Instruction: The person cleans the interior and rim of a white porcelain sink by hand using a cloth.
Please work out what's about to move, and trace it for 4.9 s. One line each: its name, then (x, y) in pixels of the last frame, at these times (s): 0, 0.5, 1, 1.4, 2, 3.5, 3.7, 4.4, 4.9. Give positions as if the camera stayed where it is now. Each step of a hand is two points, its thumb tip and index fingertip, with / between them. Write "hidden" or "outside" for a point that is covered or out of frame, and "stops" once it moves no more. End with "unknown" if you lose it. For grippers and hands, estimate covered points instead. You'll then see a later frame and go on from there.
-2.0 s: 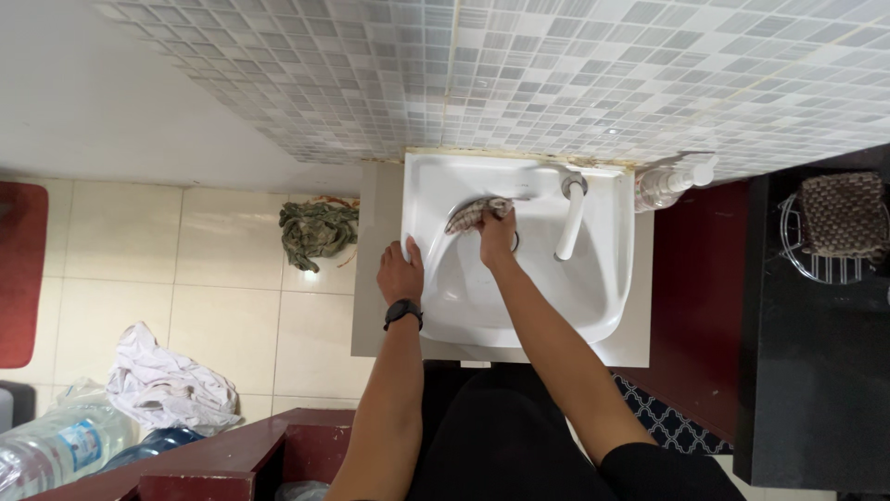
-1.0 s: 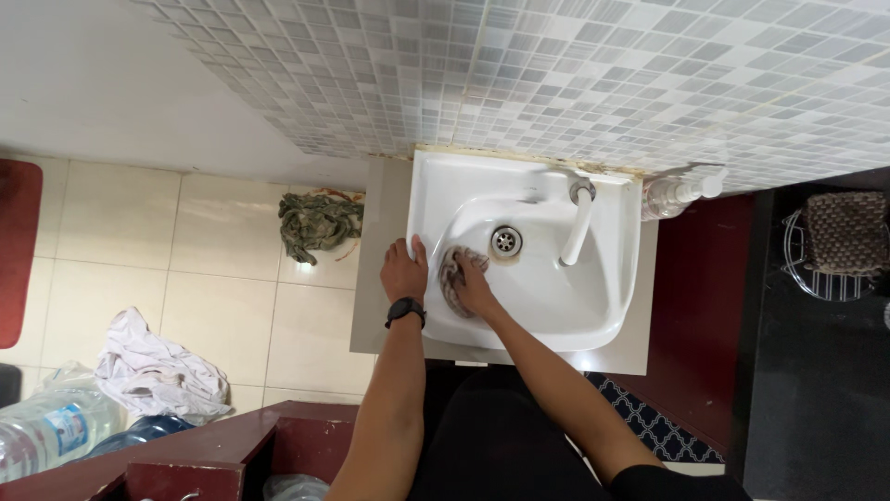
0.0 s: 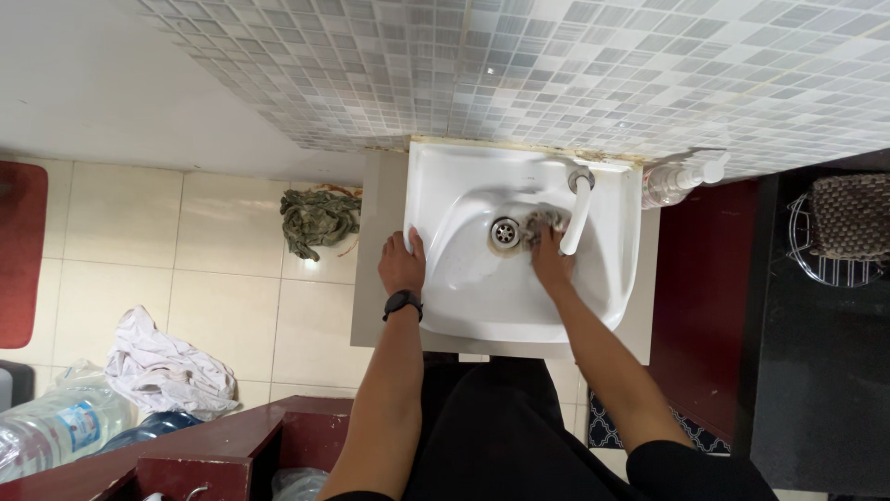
brown and white checked cloth: (544, 227) (524, 289) (470, 264) (532, 263) (498, 269) (469, 215) (463, 211) (464, 216) (524, 268)
right hand: (538, 245)/(542, 221) (516, 301)/(515, 279) (463, 272)/(465, 254) (524, 275)/(521, 255) (491, 275)/(486, 247) (474, 205)/(476, 204) (473, 202)/(477, 202) (459, 224)/(472, 209) (523, 262)/(524, 255)

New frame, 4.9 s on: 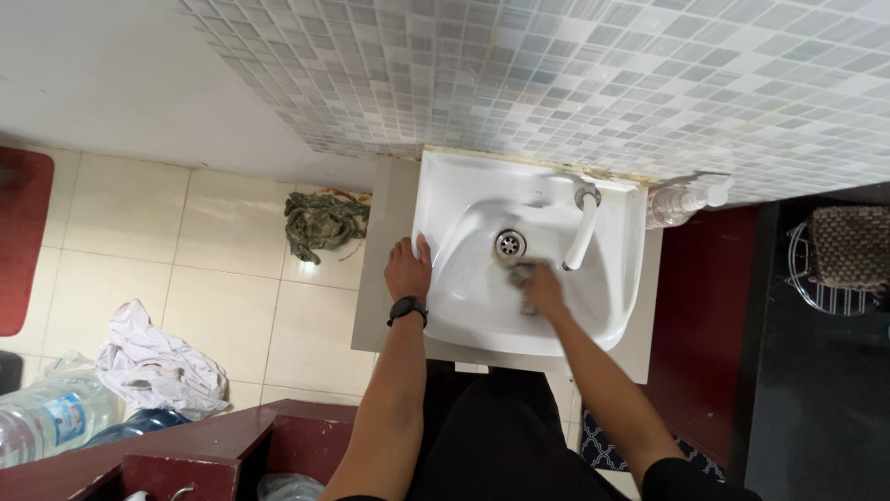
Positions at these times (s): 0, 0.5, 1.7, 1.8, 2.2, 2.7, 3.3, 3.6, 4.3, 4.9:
brown and white checked cloth: (526, 280) (466, 245) (469, 249) (481, 236) (539, 265) (470, 250) (463, 255) (479, 283) (461, 278) (535, 216)
right hand: (525, 274)/(526, 267) (467, 260)/(468, 229) (469, 258)/(472, 238) (484, 250)/(483, 226) (530, 275)/(532, 244) (446, 239)/(468, 227) (452, 250)/(453, 244) (466, 303)/(467, 279) (433, 288)/(446, 267) (565, 199)/(550, 198)

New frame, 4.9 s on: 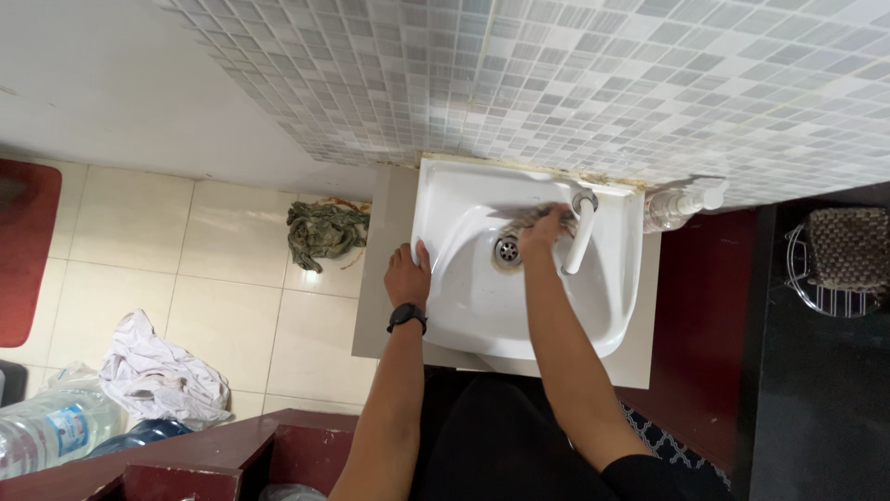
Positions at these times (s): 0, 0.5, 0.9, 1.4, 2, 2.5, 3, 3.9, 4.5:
brown and white checked cloth: (535, 221) (472, 243) (486, 289) (560, 246) (543, 282) (525, 287) (456, 266) (463, 267) (528, 212)
right hand: (566, 204)/(550, 202) (462, 224)/(463, 226) (462, 307)/(468, 278) (540, 263)/(545, 235) (523, 288)/(531, 263) (508, 294)/(521, 264) (462, 272)/(466, 256) (469, 262)/(469, 249) (529, 219)/(547, 199)

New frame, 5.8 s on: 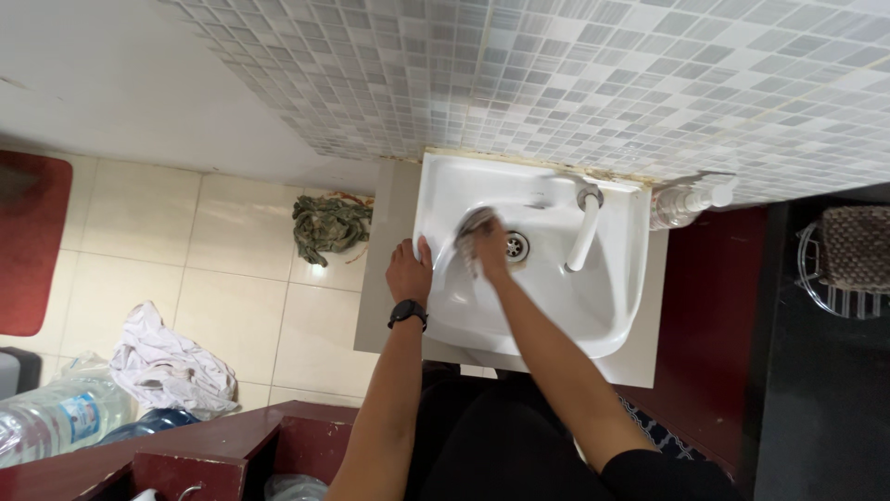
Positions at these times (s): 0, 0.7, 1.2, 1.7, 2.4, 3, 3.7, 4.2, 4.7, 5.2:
brown and white checked cloth: (476, 234) (461, 277) (469, 260) (499, 229) (485, 240) (454, 273) (502, 239) (470, 276) (512, 231) (517, 291)
right hand: (480, 226)/(483, 219) (454, 260)/(460, 260) (457, 235)/(458, 241) (514, 213)/(509, 213) (463, 239)/(484, 214) (461, 261)/(463, 261) (502, 234)/(538, 224) (463, 291)/(454, 270) (498, 248)/(488, 220) (504, 305)/(503, 286)

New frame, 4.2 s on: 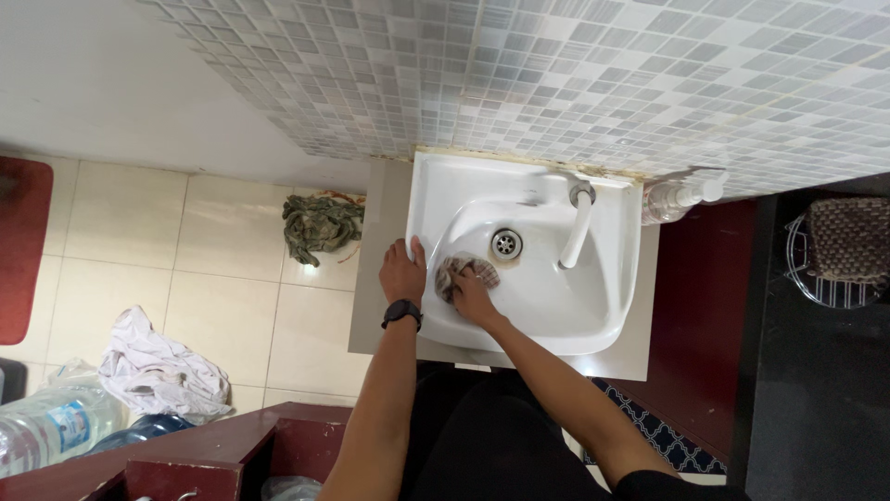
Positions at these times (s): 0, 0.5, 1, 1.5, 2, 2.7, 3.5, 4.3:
brown and white checked cloth: (464, 276) (505, 230) (512, 290) (551, 295) (461, 285) (536, 278) (530, 288) (524, 296)
right hand: (458, 291)/(449, 270) (492, 247)/(482, 219) (500, 303)/(498, 284) (529, 302)/(537, 281) (444, 301)/(448, 274) (521, 299)/(522, 262) (521, 313)/(509, 272) (507, 312)/(502, 289)

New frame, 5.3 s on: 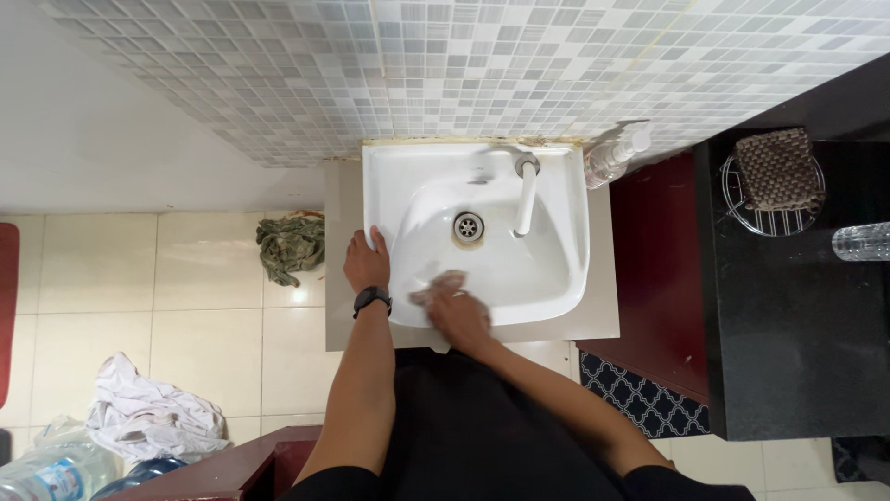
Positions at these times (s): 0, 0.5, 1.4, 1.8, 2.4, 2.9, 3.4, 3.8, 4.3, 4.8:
brown and white checked cloth: (441, 291) (522, 292) (568, 172) (584, 223) (580, 205) (578, 201) (576, 277) (464, 296) (517, 276) (491, 294)
right hand: (435, 311)/(436, 297) (511, 316)/(508, 298) (533, 203)/(548, 171) (570, 238)/(577, 216) (569, 197)/(587, 201) (571, 193)/(590, 198) (556, 288)/(563, 282) (450, 314)/(449, 291) (499, 299)/(496, 288) (488, 303)/(477, 303)

